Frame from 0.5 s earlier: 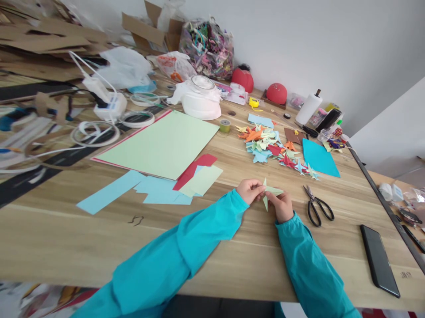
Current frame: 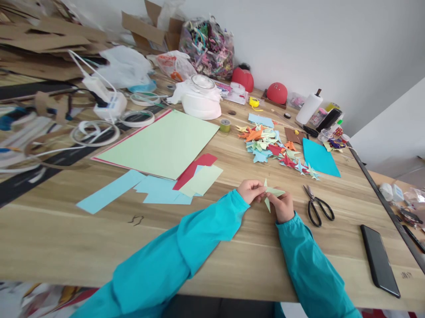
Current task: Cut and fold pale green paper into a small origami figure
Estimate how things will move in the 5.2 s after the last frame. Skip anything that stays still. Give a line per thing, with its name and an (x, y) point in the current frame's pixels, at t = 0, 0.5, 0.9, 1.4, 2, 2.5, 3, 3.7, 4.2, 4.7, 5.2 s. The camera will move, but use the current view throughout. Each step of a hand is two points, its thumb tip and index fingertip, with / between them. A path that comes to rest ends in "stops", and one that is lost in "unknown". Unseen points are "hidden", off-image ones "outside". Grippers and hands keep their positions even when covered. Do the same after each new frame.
left hand: (270, 189)/(264, 193) (271, 188)/(265, 193) (271, 190)/(263, 194) (269, 186)/(263, 191) (270, 190)/(265, 195) (269, 190)/(266, 196) (269, 188)/(262, 193) (265, 178)/(261, 189) (266, 183)/(261, 194) (269, 183)/(264, 192) (270, 189)/(264, 194)

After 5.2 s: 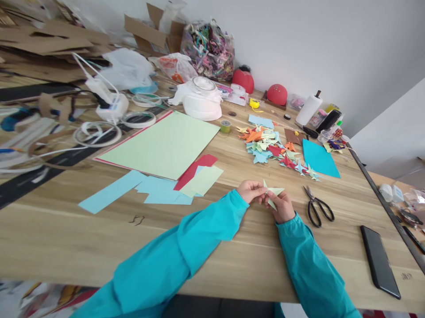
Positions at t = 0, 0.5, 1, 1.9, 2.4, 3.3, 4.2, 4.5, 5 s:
pale green folded origami paper: (272, 193) (273, 193) (268, 178) (263, 184) (264, 185) (264, 184) (267, 181) stops
left hand: (270, 189)/(264, 194) (270, 191)/(265, 197) (264, 179)/(260, 181) (267, 188)/(263, 186) (268, 191)/(264, 189) (266, 190)/(261, 189) (264, 184)/(261, 189) (262, 180)/(262, 192) (264, 192)/(267, 184)
right hand: (268, 191)/(265, 196) (271, 193)/(268, 204) (279, 185)/(270, 188) (265, 191)/(264, 195) (267, 194)/(269, 201) (267, 193)/(264, 199) (269, 190)/(266, 194) (274, 188)/(267, 195) (272, 188)/(267, 191)

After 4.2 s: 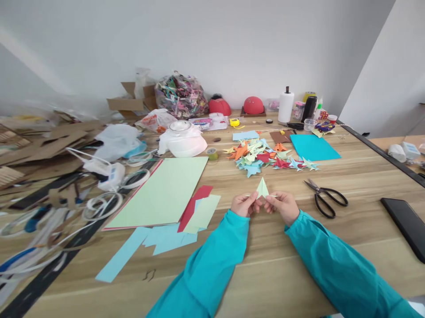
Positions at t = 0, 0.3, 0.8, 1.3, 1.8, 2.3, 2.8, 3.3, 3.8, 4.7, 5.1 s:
left hand: (259, 193)/(260, 200) (255, 191)/(262, 202) (263, 201)/(264, 192) (266, 203)/(270, 200) (265, 199)/(267, 198) (267, 200)/(264, 193) (262, 197)/(261, 192) (262, 196)/(262, 194) stops
right hand: (267, 198)/(266, 202) (270, 194)/(267, 203) (268, 194)/(267, 198) (267, 197)/(266, 195) (267, 198)/(271, 193) (264, 203)/(267, 204) stops

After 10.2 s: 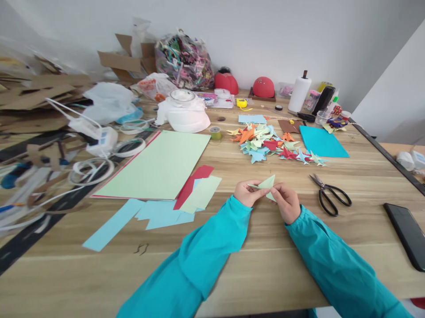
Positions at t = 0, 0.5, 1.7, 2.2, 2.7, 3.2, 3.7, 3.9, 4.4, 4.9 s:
left hand: (272, 192)/(268, 184) (271, 191)/(268, 183) (272, 194)/(268, 187) (270, 189)/(265, 184) (274, 194)/(270, 189) (275, 194)/(271, 187) (276, 197)/(272, 190) (273, 192)/(270, 184) (268, 184)/(258, 168) (271, 192)/(270, 186)
right hand: (273, 189)/(270, 195) (273, 188)/(272, 194) (271, 188)/(272, 197) (267, 192)/(269, 202) (272, 186)/(274, 195) (274, 183)/(275, 194) (276, 183)/(276, 195) (275, 184)/(275, 195) (274, 185)/(271, 190) (272, 186)/(274, 184)

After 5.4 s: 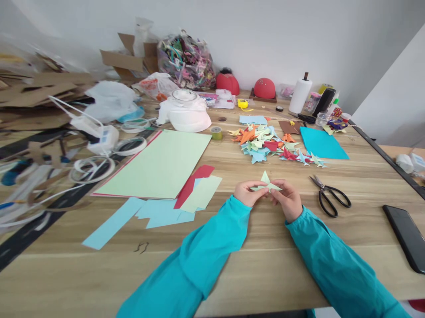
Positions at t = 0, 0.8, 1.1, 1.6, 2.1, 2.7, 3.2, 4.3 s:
right hand: (271, 190)/(271, 184) (273, 190)/(272, 188) (274, 189)/(272, 186) (272, 188)/(272, 188) (279, 182)/(279, 189) (275, 187)/(278, 194) (274, 188)/(275, 194) (272, 187)/(274, 195)

